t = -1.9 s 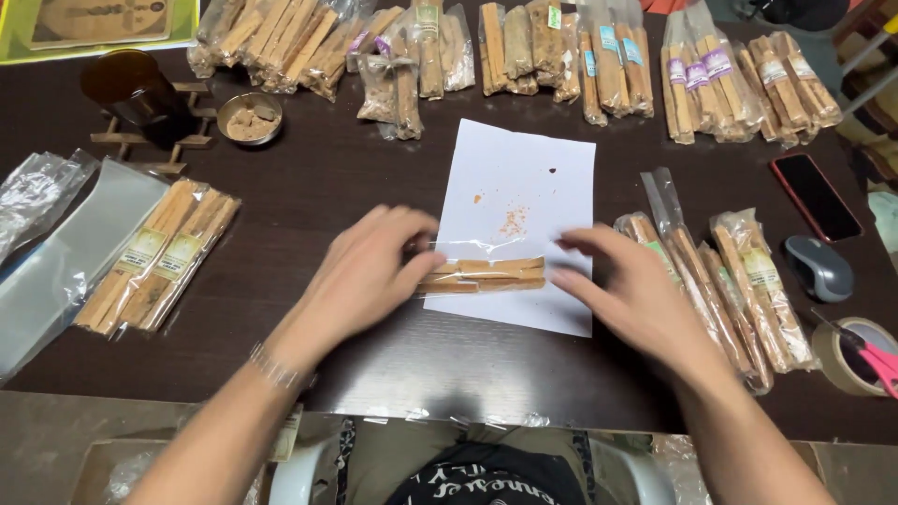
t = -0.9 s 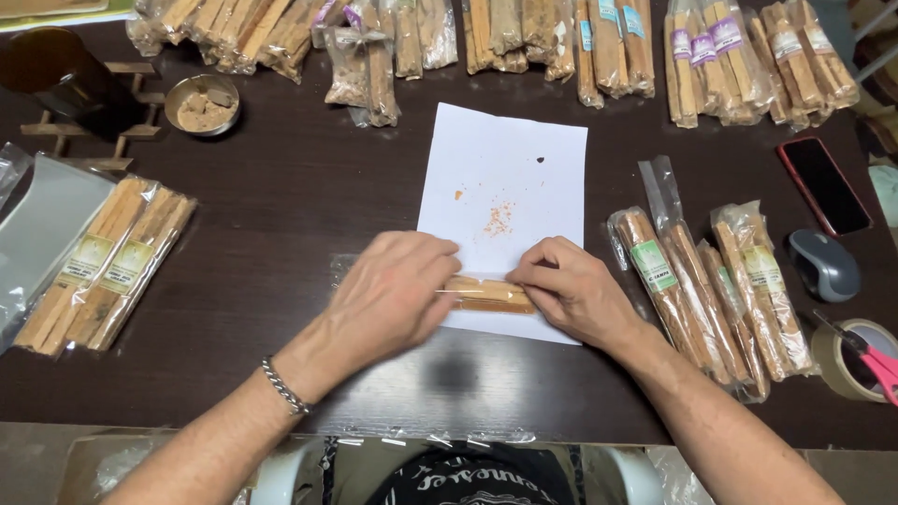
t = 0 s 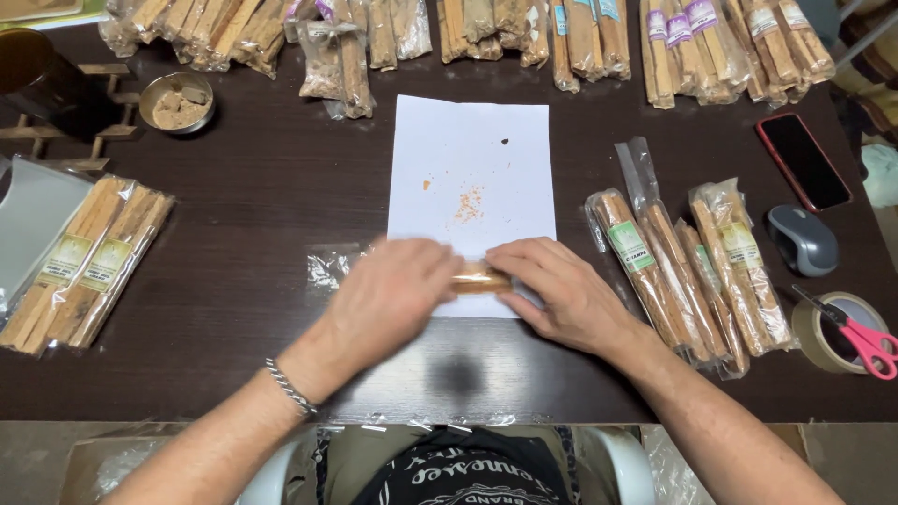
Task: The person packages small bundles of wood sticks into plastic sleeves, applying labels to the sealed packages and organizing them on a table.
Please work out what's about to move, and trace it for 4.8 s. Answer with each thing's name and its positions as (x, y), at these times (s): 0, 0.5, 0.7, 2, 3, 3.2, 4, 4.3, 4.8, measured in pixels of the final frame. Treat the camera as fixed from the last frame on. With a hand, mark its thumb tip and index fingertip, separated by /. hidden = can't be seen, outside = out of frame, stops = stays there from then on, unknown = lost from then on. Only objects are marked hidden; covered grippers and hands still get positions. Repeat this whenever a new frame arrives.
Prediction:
wood sticks in clear plastic sleeve: (442, 276) (439, 301) (448, 310) (417, 320) (452, 318) (450, 318) (455, 315) stops
left hand: (455, 292)/(458, 268) (384, 331)/(390, 295) (456, 374)/(474, 358) (363, 308)/(358, 318) (376, 320)/(369, 315) (382, 329)/(378, 312) (443, 374)/(435, 374) (483, 382)/(498, 379) (510, 391)/(486, 355)
right hand: (500, 293)/(485, 265) (480, 342)/(467, 309) (468, 311)/(452, 298) (481, 392)/(466, 341) (545, 355)/(548, 348) (546, 332)/(539, 332) (539, 331)/(543, 317) (539, 335)/(543, 322) (540, 336)/(535, 314)

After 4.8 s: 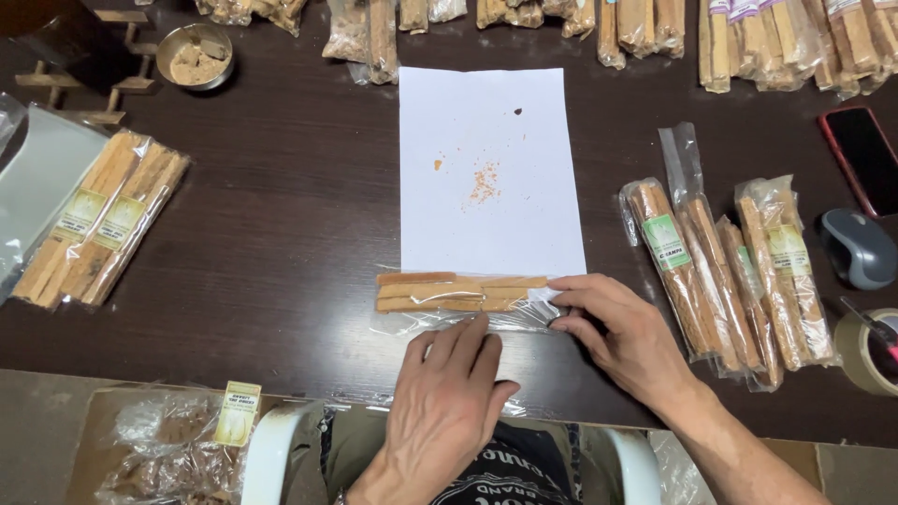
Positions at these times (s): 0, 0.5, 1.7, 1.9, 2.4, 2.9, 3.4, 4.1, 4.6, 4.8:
wood sticks in clear plastic sleeve: (470, 296) (457, 298) (455, 299) (454, 299) (455, 298) (453, 292) (446, 283) stops
left hand: (518, 380)/(496, 341) (402, 320)/(394, 291) (372, 315)/(383, 282) (394, 321)/(405, 293) (390, 323)/(381, 335) (371, 323)/(361, 330) (357, 294)/(356, 305) (365, 300)/(352, 309) (366, 287)/(358, 304) (365, 290)/(358, 305)
right hand: (554, 326)/(551, 302) (550, 328)/(546, 301) (549, 324)/(524, 325) (551, 320)/(522, 322) (497, 377)/(484, 341) (505, 334)/(511, 336) (478, 324)/(478, 320) (500, 298)/(517, 305) (446, 315)/(450, 295) (427, 307)/(410, 299)

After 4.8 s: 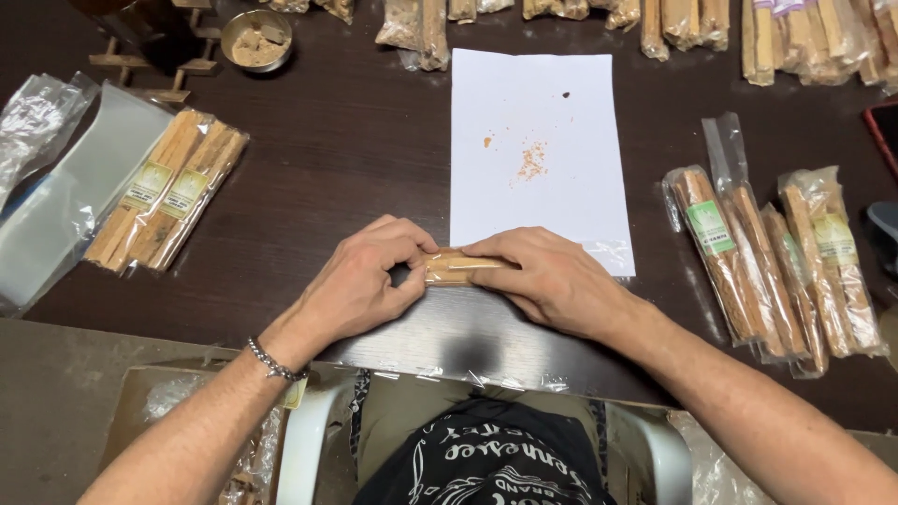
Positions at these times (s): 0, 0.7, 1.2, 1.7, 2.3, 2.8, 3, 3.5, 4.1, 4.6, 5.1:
left hand: (424, 267)/(418, 281) (392, 255)/(381, 269) (134, 398)/(136, 397) (201, 332)/(227, 360) (234, 364)/(239, 366) (224, 373)/(237, 362) (221, 365)/(234, 362) (345, 357)/(380, 358) (466, 274)/(448, 291) (459, 268)/(434, 293) (471, 271)/(412, 302)
right hand: (485, 284)/(467, 277) (494, 275)/(470, 273) (505, 276)/(471, 272) (503, 277)/(471, 271) (504, 277)/(472, 269) (503, 276)/(472, 268) (502, 276)/(473, 268) (499, 274)/(475, 274) stops

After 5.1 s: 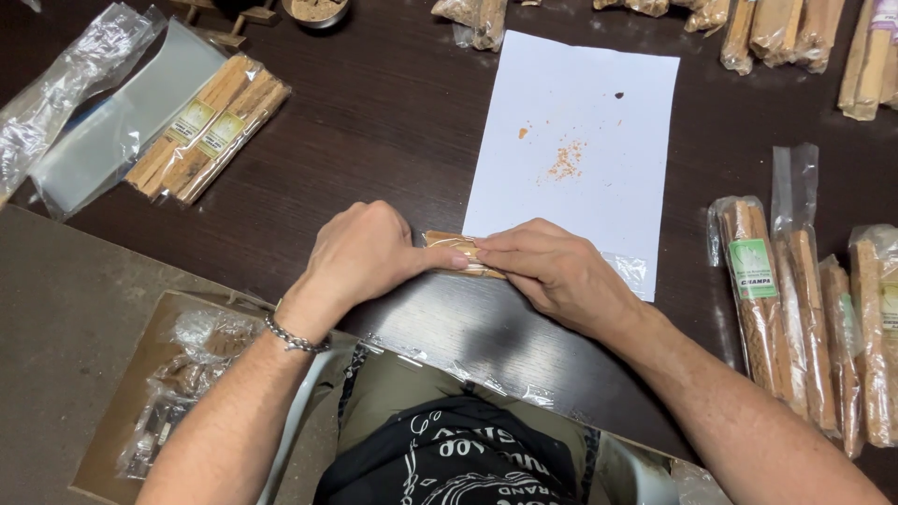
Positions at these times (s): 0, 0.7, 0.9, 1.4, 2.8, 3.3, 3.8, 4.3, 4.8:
left hand: (468, 260)/(403, 279) (474, 319)/(479, 288) (492, 326)/(487, 297) (428, 256)/(429, 223) (435, 278)/(443, 264) (446, 267)/(442, 217) (487, 265)/(506, 261) (406, 295)/(405, 276) (435, 279)/(350, 191)
right hand: (494, 263)/(475, 263) (498, 265)/(476, 254) (498, 266)/(479, 255) (496, 260)/(481, 260) (498, 260)/(478, 257) (501, 263)/(481, 259) (500, 266)/(484, 263) (504, 262)/(486, 259) (508, 267)/(490, 254)

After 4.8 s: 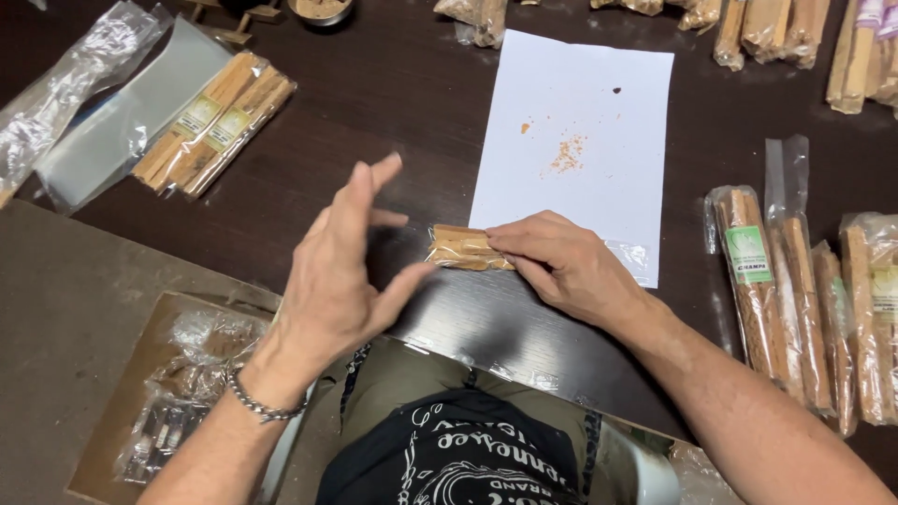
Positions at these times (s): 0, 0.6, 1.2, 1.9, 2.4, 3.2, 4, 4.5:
left hand: (438, 265)/(359, 173) (444, 259)/(412, 181) (442, 253)/(387, 149) (427, 249)/(365, 136) (417, 239)/(362, 159) (449, 252)/(438, 141) (480, 247)/(533, 162) (494, 252)/(530, 173)
right hand: (509, 255)/(491, 242) (486, 290)/(475, 254) (501, 259)/(516, 265) (504, 260)/(474, 252) (503, 258)/(471, 251) (502, 256)/(467, 250) (508, 258)/(503, 183) (506, 262)/(502, 185)

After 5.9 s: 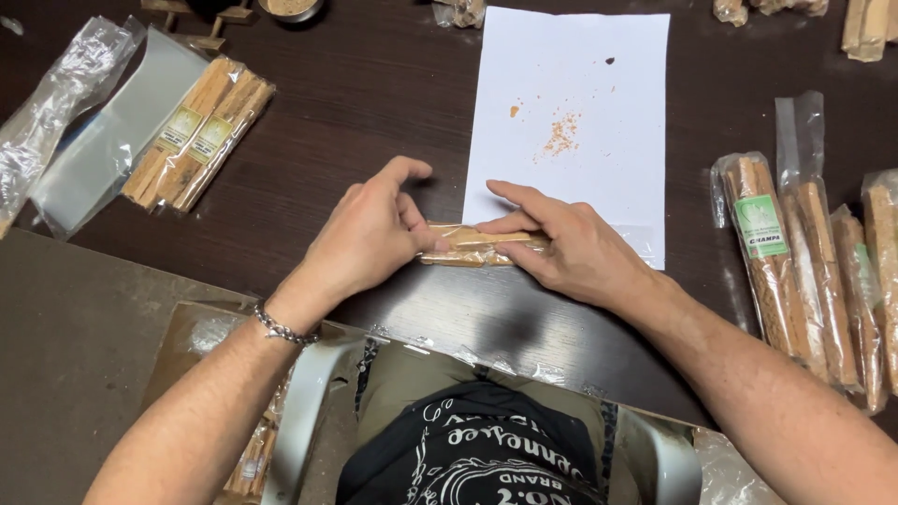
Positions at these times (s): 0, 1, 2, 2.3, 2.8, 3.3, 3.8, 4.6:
wood sticks in clear plastic sleeve: (511, 247) (499, 248) (511, 248) (510, 246) (522, 246) (520, 244) (519, 248) (539, 244)
white paper sheet: (568, 130) (568, 130) (568, 130) (568, 130) (568, 130) (568, 130) (568, 130) (627, 164)
left hand: (435, 246)/(425, 174) (424, 248)/(431, 239) (499, 265)/(500, 248) (545, 273)/(547, 253) (529, 269)/(554, 229) (585, 238)/(608, 219) (592, 288)/(612, 279) (604, 319)/(610, 310)
right hand: (503, 252)/(485, 193) (496, 249)/(474, 233) (599, 294)/(604, 269) (596, 281)/(609, 277) (631, 267)/(637, 269) (641, 273)/(641, 220) (644, 291)/(650, 295) (636, 347)/(628, 344)

